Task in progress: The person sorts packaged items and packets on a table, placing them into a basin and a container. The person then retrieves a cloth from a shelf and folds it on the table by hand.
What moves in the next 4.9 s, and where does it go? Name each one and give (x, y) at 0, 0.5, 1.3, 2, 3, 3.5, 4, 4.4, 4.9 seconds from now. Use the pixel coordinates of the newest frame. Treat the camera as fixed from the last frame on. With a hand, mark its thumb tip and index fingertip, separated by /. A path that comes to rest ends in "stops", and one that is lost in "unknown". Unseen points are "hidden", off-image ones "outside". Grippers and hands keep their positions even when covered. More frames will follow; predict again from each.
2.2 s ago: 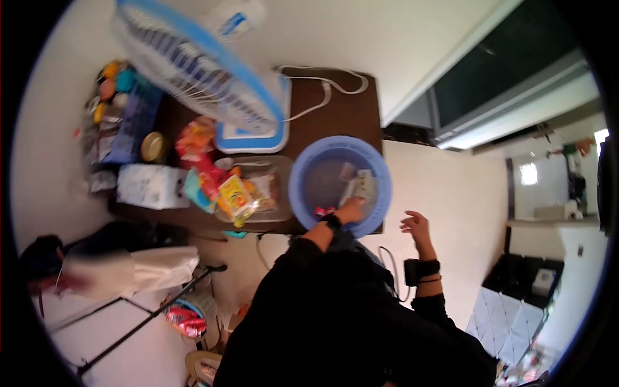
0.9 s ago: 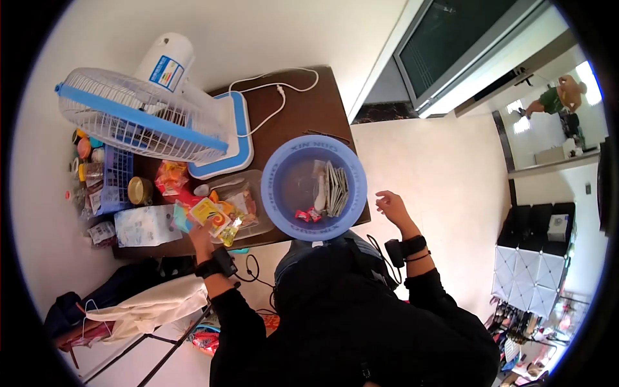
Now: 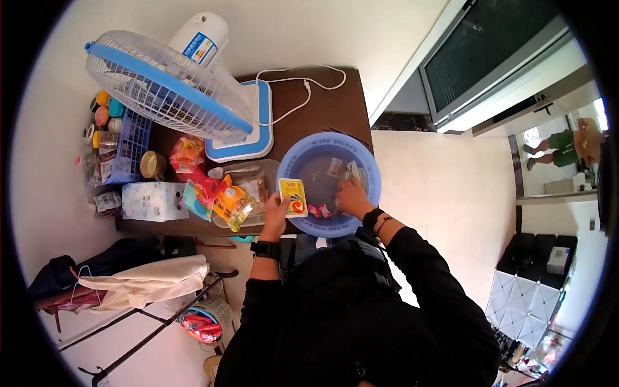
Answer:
small yellow packet with swirl: (292, 197) (296, 192) (378, 186) hidden (360, 186) stops
yellow drink can: hidden hidden (553, 112) (553, 112) (459, 116) (452, 101) (301, 98) (305, 106) (307, 109)
stack of white sachets: (355, 177) (342, 184) stops
left hand: (289, 196)/(288, 199) (286, 193)/(292, 187) (253, 212)/(258, 207) (261, 207)/(263, 202) (240, 201)/(244, 196) (223, 223)/(224, 218) (220, 240)/(221, 235) (222, 253)/(222, 248) (225, 245)/(226, 240)
right hand: (341, 204)/(338, 198) (319, 183)/(317, 176) (379, 180)/(383, 176) (364, 178)/(364, 181) (455, 126)/(475, 94) (441, 103)/(463, 77) (302, 94)/(315, 79) (302, 101)/(313, 86) (302, 111)/(313, 90)

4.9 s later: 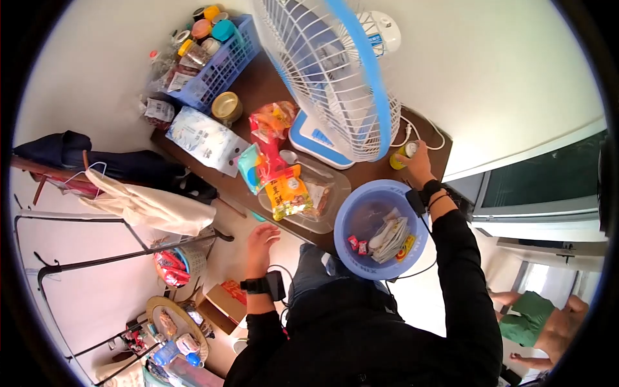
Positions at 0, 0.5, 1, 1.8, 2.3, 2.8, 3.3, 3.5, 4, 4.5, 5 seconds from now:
orange seasoning pouch: (288, 193) (289, 192) (286, 196) (382, 251) (390, 233) (373, 225) (372, 224) (372, 225) (366, 223) (377, 220) (377, 220)
left hand: (267, 231)/(270, 227) (277, 202)/(268, 200) (275, 195)/(276, 197) (365, 245)/(366, 233) (313, 228)/(313, 219) (277, 239)/(278, 231) (272, 239)/(274, 233) (272, 239)/(274, 233) unknown
right hand: (400, 155)/(418, 143) (408, 246)/(414, 237) (407, 261)/(412, 254) (387, 250)/(382, 242) (393, 230)/(393, 224) (377, 219)/(377, 215) (383, 229)/(387, 223) (380, 234)/(390, 220) (367, 240)/(372, 215) (379, 249)/(384, 237) (396, 251)/(400, 242)

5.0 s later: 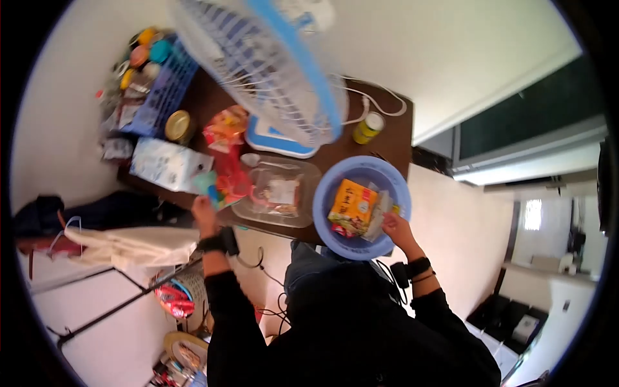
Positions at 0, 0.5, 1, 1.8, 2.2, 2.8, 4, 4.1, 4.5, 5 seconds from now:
orange seasoning pouch: (353, 207) (353, 207) (353, 207) (353, 207) (353, 207) (354, 188) (350, 188) (351, 186) (344, 185) (341, 188)
teal multicolored packet: (213, 189) (336, 219) (358, 209) (358, 201) (360, 201) (363, 204) (360, 204) (362, 203) (350, 202) (363, 202)
left hand: (206, 197)/(207, 199) (320, 225)/(315, 226) (341, 211)/(338, 211) (348, 221)/(359, 204) (353, 227)/(355, 200) (358, 208)/(352, 200) (351, 207)/(352, 193) (352, 206)/(352, 192) (348, 202)/(346, 187) (369, 214)/(377, 195)
right hand: (383, 226)/(384, 215) (380, 221)/(379, 214) (372, 222)/(372, 212) (356, 225)/(365, 200) (360, 224)/(364, 200) (361, 229)/(365, 209) (363, 230)/(370, 213) (372, 229)/(379, 214) (410, 238)/(419, 228) (399, 238)/(401, 231)

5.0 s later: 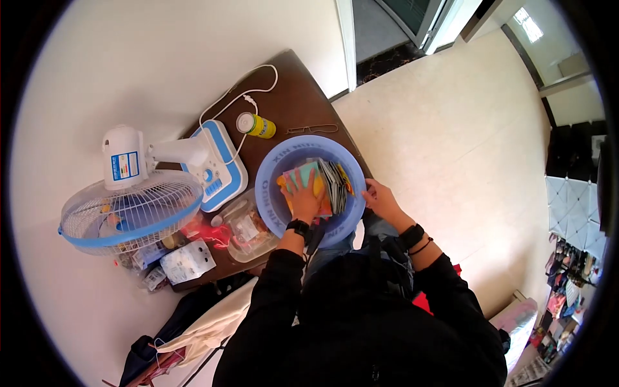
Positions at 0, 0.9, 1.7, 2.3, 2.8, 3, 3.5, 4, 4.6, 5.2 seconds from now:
red and clear snack bag: (203, 230) (203, 230) (203, 230) (203, 230) (203, 230) (203, 230) (203, 230) (192, 217) (175, 267) (279, 243)
left hand: (322, 191)/(313, 170) (319, 212)/(318, 187) (242, 254)/(246, 255) (246, 250)/(245, 250) (233, 251)/(234, 250) (242, 248)/(243, 246) (221, 248)/(218, 248) (199, 228)/(202, 231) (166, 286)/(164, 277) (257, 249)/(260, 234)
right hand: (363, 193)/(364, 182) (362, 192)/(363, 186) (356, 175)/(368, 187) (346, 188)/(343, 173) (346, 193)/(340, 182) (344, 191)/(339, 182) (345, 189)/(341, 179) (361, 197)/(358, 184) (360, 176)/(359, 163) (302, 248)/(291, 210)

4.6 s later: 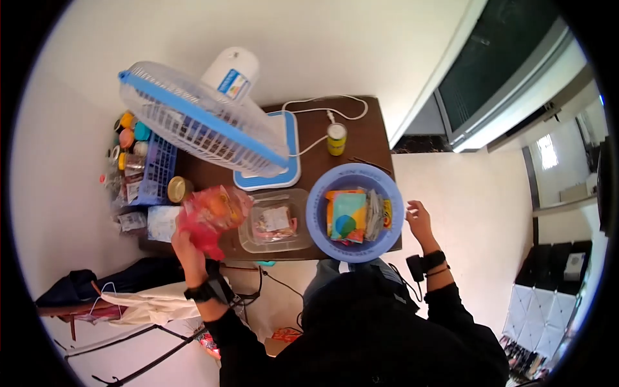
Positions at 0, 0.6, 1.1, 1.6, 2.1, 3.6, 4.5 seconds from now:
red and clear snack bag: (213, 215) (347, 233) (346, 221) (346, 213) (347, 204) (148, 137) (148, 137)
blue plastic basin: (355, 212) (355, 212) (355, 212) (355, 212) (355, 212) (354, 214) (272, 247)
left hand: (187, 229)/(192, 218) (327, 231)/(337, 219) (330, 211)/(334, 203) (336, 213)/(323, 194) (339, 199)/(333, 186) (328, 243)/(326, 234) (253, 286)/(251, 277)
right hand: (406, 213)/(409, 203) (363, 245)/(369, 210) (359, 214)/(360, 190) (380, 224)/(385, 210) (363, 230)/(365, 213) (393, 217)/(387, 211) (320, 242)/(312, 234)

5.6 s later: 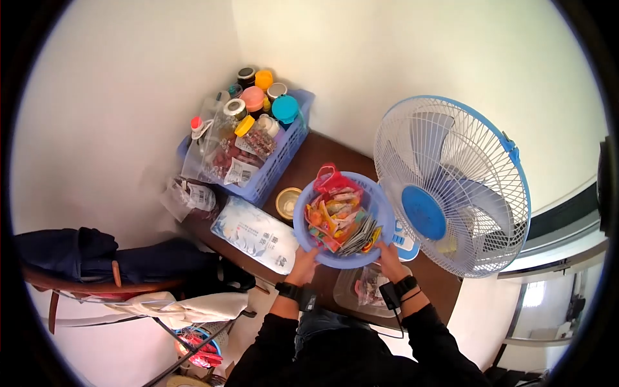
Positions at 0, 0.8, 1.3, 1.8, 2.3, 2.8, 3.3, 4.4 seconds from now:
blue plastic basin: (343, 220) (339, 173) (331, 163) stops
clear jar with yellow lid: (255, 136) (255, 136) (255, 136) (255, 136) (258, 133) (288, 179) (298, 266) (252, 194)
left hand: (319, 250)/(318, 238) (334, 201)/(328, 197) (321, 191)/(320, 190) (270, 204)/(264, 192) (263, 125)/(238, 120) (286, 177)/(272, 162) (290, 258)/(283, 250) (249, 196)/(234, 177)
right hand: (377, 243)/(376, 239) (382, 244)/(377, 239) (385, 248)/(380, 248) (381, 257)/(377, 255) (385, 263)/(381, 261) (351, 249)/(364, 231) (305, 278)/(303, 252) (296, 252)/(310, 209)

